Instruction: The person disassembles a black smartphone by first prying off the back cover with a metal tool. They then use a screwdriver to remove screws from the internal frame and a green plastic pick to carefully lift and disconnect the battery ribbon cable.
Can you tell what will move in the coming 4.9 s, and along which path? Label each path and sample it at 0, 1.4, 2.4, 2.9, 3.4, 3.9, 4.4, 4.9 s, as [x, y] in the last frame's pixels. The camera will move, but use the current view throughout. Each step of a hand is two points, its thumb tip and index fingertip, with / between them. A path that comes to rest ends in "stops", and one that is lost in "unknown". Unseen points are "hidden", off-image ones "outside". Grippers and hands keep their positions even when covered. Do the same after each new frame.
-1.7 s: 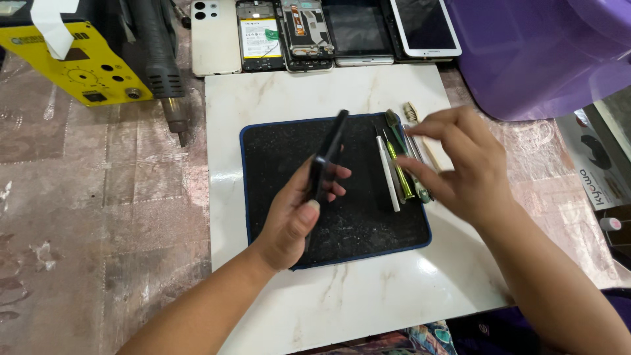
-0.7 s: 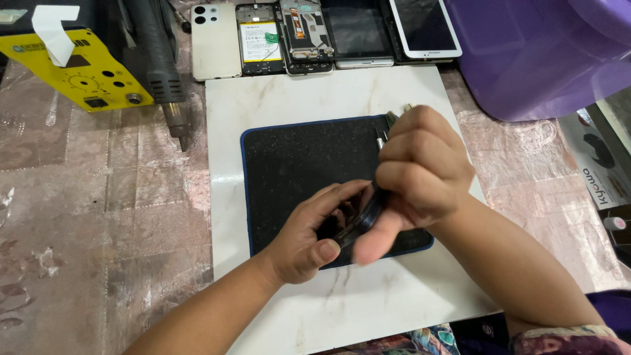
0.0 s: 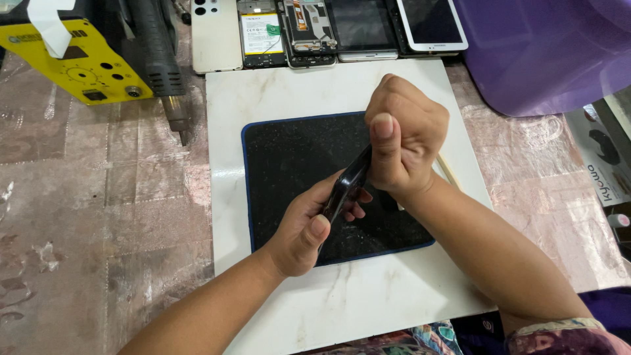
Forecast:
black smartphone body: [345, 187] [335, 225] [330, 236] [327, 245] [311, 220] [315, 211] [317, 207] [311, 196]
dark phone back cover: [349, 189] [339, 227] [334, 238] [330, 247] [325, 219] [330, 213] [340, 206] [324, 190]
left hand: [315, 223]/[366, 173] [333, 187]/[359, 159] [336, 205]/[363, 193] [332, 206]/[370, 197] [305, 178]/[362, 191] [304, 181]/[337, 158] [314, 187]/[324, 152] [275, 159]/[295, 138]
right hand: [381, 115]/[382, 140] [359, 130]/[367, 141] [325, 180]/[351, 170] [325, 231]/[332, 192] [298, 184]/[311, 129] [306, 170]/[315, 126] [309, 166]/[315, 134] [343, 151]/[336, 131]

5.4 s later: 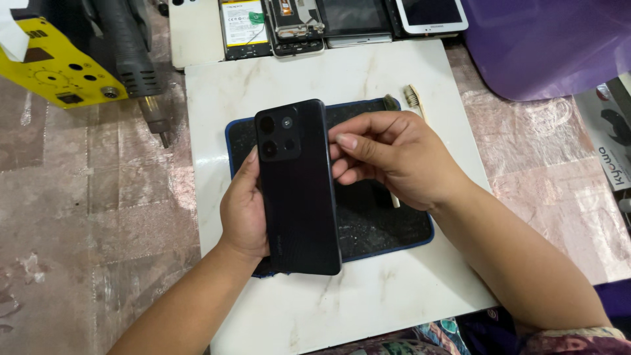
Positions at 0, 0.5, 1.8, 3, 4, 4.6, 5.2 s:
dark phone back cover: [299, 187] [300, 183] [323, 178] [312, 189] [312, 192] [301, 180] [301, 177]
SIM card tray: hidden hidden hidden hidden hidden [333, 123] [386, 79]
left hand: [256, 147]/[312, 139] [252, 149]/[279, 134] [277, 154]/[285, 139] [297, 160]/[299, 145] [294, 160]/[297, 142] [281, 150]/[284, 138] [282, 150]/[282, 137]
right hand: [349, 135]/[332, 136] [348, 134]/[332, 134] [347, 126]/[338, 115] [348, 134]/[337, 128] [353, 121]/[348, 135] [360, 112]/[344, 117] [406, 64]/[405, 64]

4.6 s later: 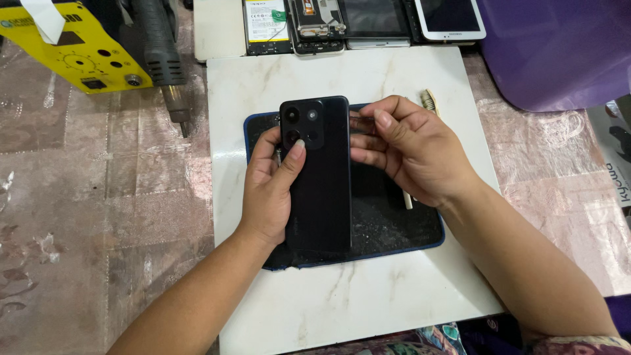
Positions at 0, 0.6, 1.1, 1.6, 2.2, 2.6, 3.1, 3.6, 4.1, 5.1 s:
dark phone back cover: [317, 176] [317, 174] [316, 173] [317, 175] [315, 176] [313, 175] [313, 176] [313, 177] [319, 183] [398, 119]
SIM card tray: [359, 118] [409, 79] [367, 83] [367, 88] stops
white pen-shaped tool: [407, 199] [407, 199] [407, 199] [407, 199] [416, 122] [412, 120] [400, 133] stops
green toothbrush: [407, 104] [407, 104] [407, 104] [407, 104] [424, 104] [423, 109] [420, 141] stops
beige toothbrush: [429, 101] [429, 101] [429, 101] [429, 101] [434, 90] [431, 86] [470, 96] [472, 107] [475, 124] [475, 124]
left hand: [300, 144]/[302, 134] [301, 145]/[300, 133] [301, 144]/[300, 134] [302, 144]/[299, 134] [301, 143]/[298, 133] [300, 143]/[297, 134] [300, 143]/[298, 133] [301, 145]/[298, 133] [299, 153]/[307, 136] [303, 161]/[259, 108]
right hand: [382, 111]/[364, 115] [427, 66]/[425, 67] [370, 90]/[371, 81] [420, 150]/[418, 128] [418, 147]/[427, 113] [425, 127]/[432, 105] [471, 110]/[468, 96] [445, 109]/[449, 88] [336, 191]/[348, 127] [416, 123]/[424, 92]

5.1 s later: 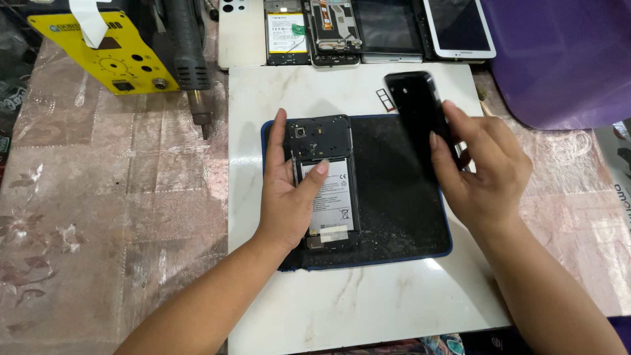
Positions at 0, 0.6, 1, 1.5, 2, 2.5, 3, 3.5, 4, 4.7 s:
black smartphone body: [323, 181] [309, 173] [303, 169] [306, 171] [337, 175] [346, 224] [342, 229] stops
dark phone back cover: [424, 128] [387, 153] [367, 154] stops
left hand: [326, 166]/[287, 114] [293, 145]/[289, 126] [284, 146]/[276, 126] [283, 158]/[277, 131] [258, 133]/[261, 104] [353, 268]/[366, 201] [354, 267]/[359, 206] [362, 267]/[368, 218] [361, 266]/[372, 217] [361, 264]/[375, 227]
right hand: [437, 135]/[446, 105] [389, 169]/[385, 166] [372, 183]/[355, 173] [351, 218]/[350, 164] [387, 192]/[371, 164] [383, 211]/[366, 193] [408, 190]/[388, 179] [416, 212]/[409, 203] [403, 223]/[397, 207] [469, 152]/[471, 142]

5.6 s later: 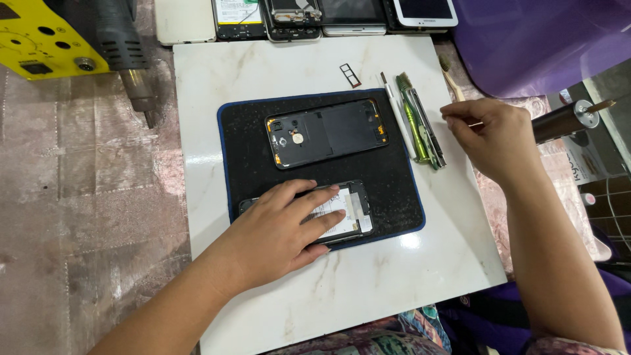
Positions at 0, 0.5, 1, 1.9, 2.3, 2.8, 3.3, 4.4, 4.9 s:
dark metal tweezers: [428, 126] [430, 125] [447, 119] [445, 187] [617, 162] [537, 89] [460, 20] [400, 215] [400, 221]
black cylindrical rotary tool: [555, 123] [555, 123] [555, 123] [555, 123] [555, 123] [509, 56] [429, 33] [409, 56] [409, 56]
right hand: [450, 121]/[447, 110] [430, 128]/[434, 110] [443, 120]/[448, 116] [454, 212]/[447, 191] [552, 142]/[602, 122] [500, 56]/[527, 36] [413, 31]/[436, 18] [416, 230]/[389, 211] [404, 233]/[382, 217]

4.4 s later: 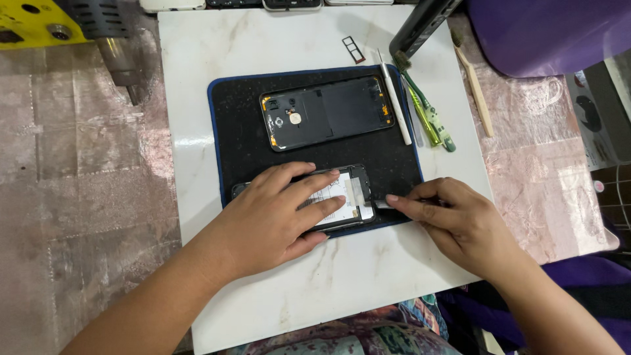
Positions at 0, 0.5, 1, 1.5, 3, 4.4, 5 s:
dark metal tweezers: [402, 203] [402, 210] [401, 208] [402, 209] [417, 202] [397, 206] hidden
right hand: [418, 220]/[391, 199] [405, 223]/[382, 206] [410, 222]/[380, 205] [408, 225]/[381, 205] [457, 227]/[427, 191] [396, 222]/[360, 201] [400, 210]/[355, 189]

